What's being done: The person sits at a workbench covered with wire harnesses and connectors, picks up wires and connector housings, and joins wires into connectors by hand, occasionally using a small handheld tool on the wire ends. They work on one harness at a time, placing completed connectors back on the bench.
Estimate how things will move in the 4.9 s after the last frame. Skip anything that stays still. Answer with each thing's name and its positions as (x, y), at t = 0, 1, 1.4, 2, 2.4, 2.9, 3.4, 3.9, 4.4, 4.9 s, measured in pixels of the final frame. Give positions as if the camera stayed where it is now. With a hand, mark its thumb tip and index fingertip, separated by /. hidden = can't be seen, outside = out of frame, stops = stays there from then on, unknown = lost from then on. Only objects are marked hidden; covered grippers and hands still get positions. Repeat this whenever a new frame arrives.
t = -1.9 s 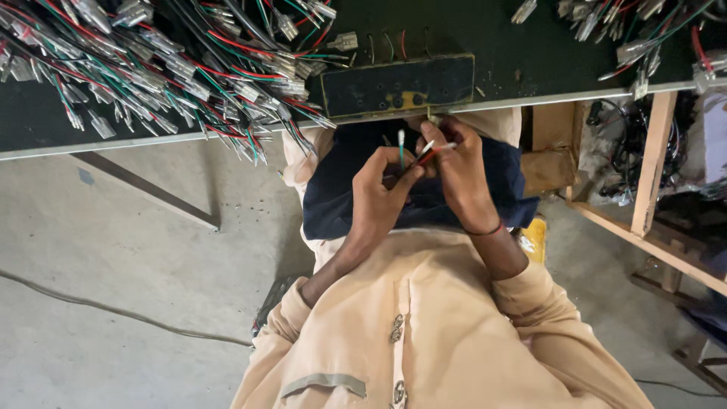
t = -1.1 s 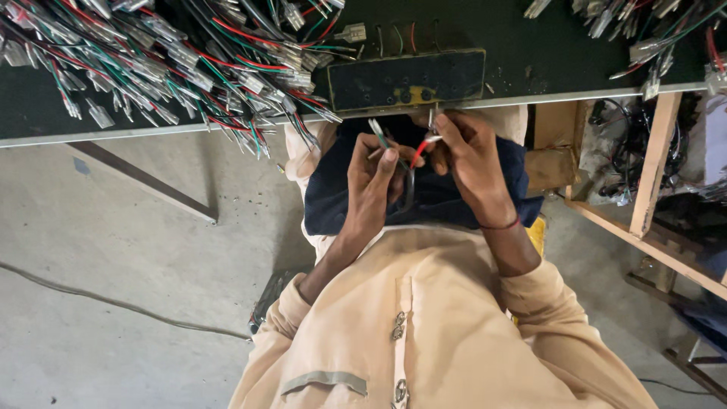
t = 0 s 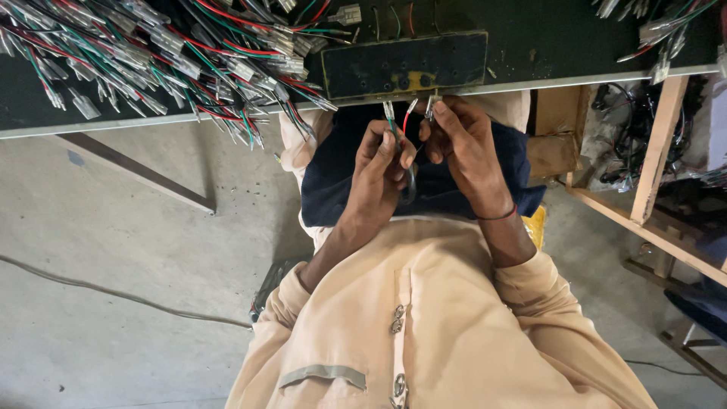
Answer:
left hand: (388, 134)/(396, 140) (388, 141)/(393, 136) (394, 131)/(398, 136) (409, 125)/(402, 129) (408, 125)/(402, 125) (407, 126)/(403, 132) (408, 124)/(402, 126) (407, 120)/(403, 115) (391, 123)/(388, 128) (393, 116)/(390, 117)
right hand: (440, 104)/(421, 112) (432, 110)/(418, 121) (435, 97)/(423, 110) (433, 101)/(416, 110) (430, 103)/(413, 112) (420, 111)/(410, 119) (418, 110)/(410, 120) (418, 114)/(409, 118) (410, 109)/(404, 114) (409, 113)/(404, 118)

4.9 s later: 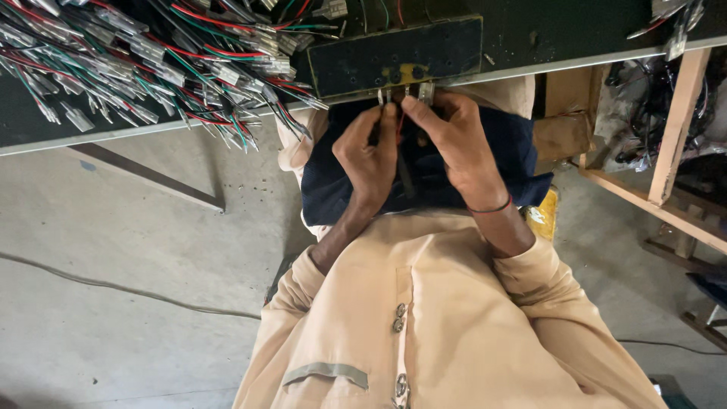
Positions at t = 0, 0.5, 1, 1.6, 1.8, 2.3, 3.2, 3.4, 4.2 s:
black wire harness with red and green leads: (404, 168) (405, 168) (405, 168) (388, 165) (385, 166) (379, 170) (382, 153) (379, 156) (385, 162)
left hand: (391, 108)/(388, 109) (379, 115)/(377, 125) (378, 113)/(378, 125) (370, 103)/(379, 115) (369, 96)/(382, 108) (477, 166)/(500, 122) (488, 157)/(479, 149) (495, 145)/(473, 143) (479, 151)/(475, 139)
right hand: (407, 104)/(403, 109) (391, 111)/(390, 107) (395, 111)/(392, 108) (408, 151)/(375, 134) (430, 154)/(405, 126) (502, 165)/(508, 139) (515, 156)/(524, 149) (564, 167)/(566, 143) (516, 159)/(519, 107)

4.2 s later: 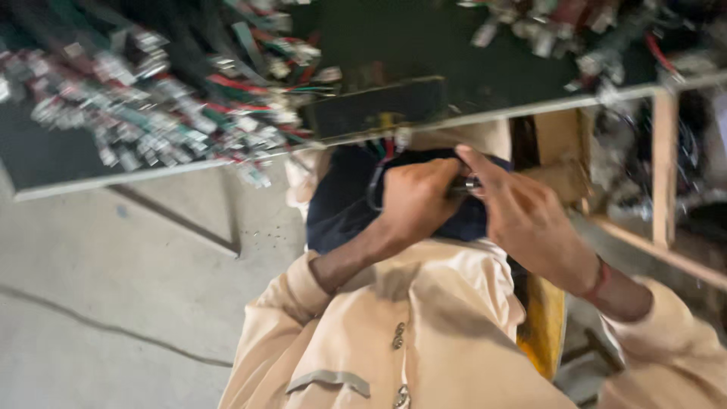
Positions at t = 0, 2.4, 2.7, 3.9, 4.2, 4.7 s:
black wire harness with red and green leads: hidden hidden hidden (432, 196) (421, 185) (421, 189)
left hand: (460, 186)/(455, 176) (377, 182)/(390, 164) (442, 157)/(479, 122) (428, 203)/(432, 190) (427, 195)/(421, 182) (417, 196)/(393, 153)
right hand: (488, 190)/(480, 145) outside (548, 75)/(541, 39) (466, 171)/(485, 132) (428, 191)/(422, 174) (435, 172)/(428, 176)

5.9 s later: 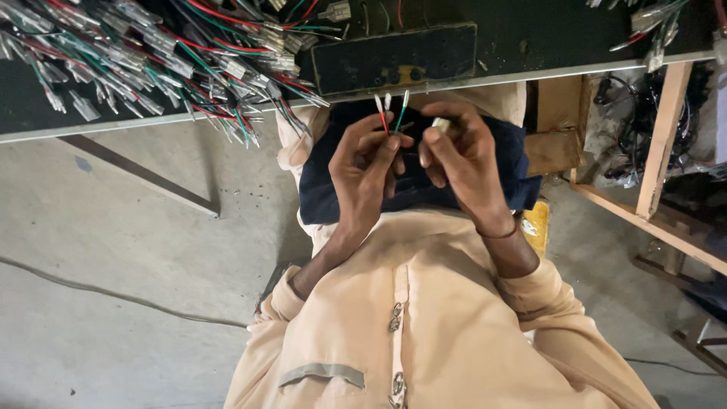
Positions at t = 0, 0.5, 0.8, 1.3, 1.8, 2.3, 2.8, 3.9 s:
black wire harness with red and green leads: (393, 139) (404, 140) (400, 144) (408, 152) (395, 173) (406, 174) (408, 176) (402, 170)
left hand: (393, 141)/(388, 119) (402, 145)/(399, 133) (397, 148)/(388, 129) (401, 152)/(400, 137) (389, 132)/(395, 135) (404, 127)/(400, 129) (404, 131)/(399, 137) (405, 122)/(400, 128)
right hand: (433, 131)/(425, 118) (413, 129)/(420, 116) (412, 135)/(414, 131) (416, 137)/(415, 140) (423, 122)/(413, 131) (424, 105)/(415, 103) (429, 110)/(416, 111) (433, 98)/(423, 105)

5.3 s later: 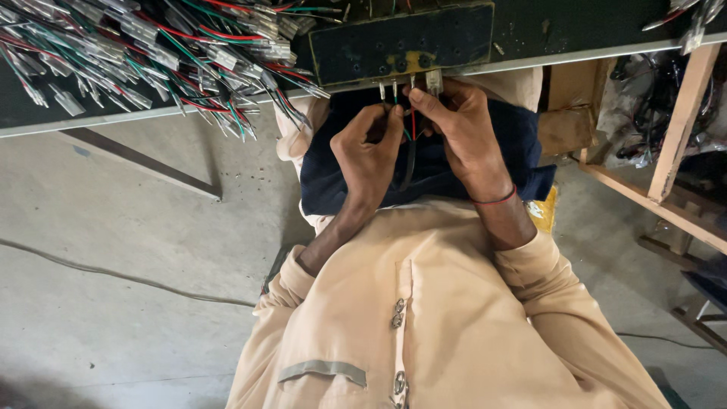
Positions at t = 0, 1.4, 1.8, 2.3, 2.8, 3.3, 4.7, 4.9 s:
black wire harness with red and green leads: (409, 165) (403, 159) (400, 161) (399, 164) (394, 157) (374, 149) (389, 136) (391, 137)
small metal key with black head: hidden hidden hidden hidden hidden hidden (658, 119) (501, 122)
left hand: (399, 109)/(393, 114) (397, 97)/(393, 100) (382, 103)/(386, 107) (381, 100)/(386, 111) (378, 86)/(383, 106) (478, 159)/(488, 116) (490, 166)/(469, 155) (481, 170)/(479, 151)
right hand: (414, 95)/(407, 94) (413, 93)/(407, 96) (411, 93)/(408, 96) (412, 94)/(406, 94) (408, 118)/(376, 95) (496, 149)/(496, 135) (616, 118)/(621, 97) (500, 131)/(501, 119)

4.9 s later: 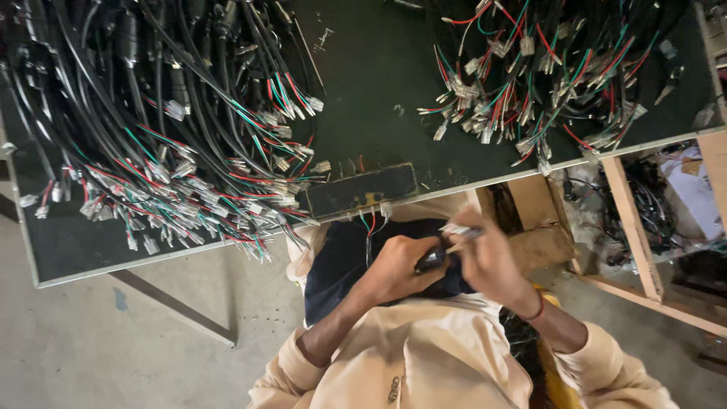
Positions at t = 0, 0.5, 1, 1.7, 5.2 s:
small metal key with black head: (459, 235) (446, 250) (428, 260) (414, 271) hidden
left hand: (447, 271)/(442, 256) (432, 272)/(429, 265) (426, 278)/(416, 269) (425, 280)/(425, 270) (375, 246)/(387, 226)
right hand: (460, 242)/(457, 233) (441, 247)/(434, 240) (436, 265)/(417, 254) (417, 263)/(407, 249) (424, 85)/(422, 92)

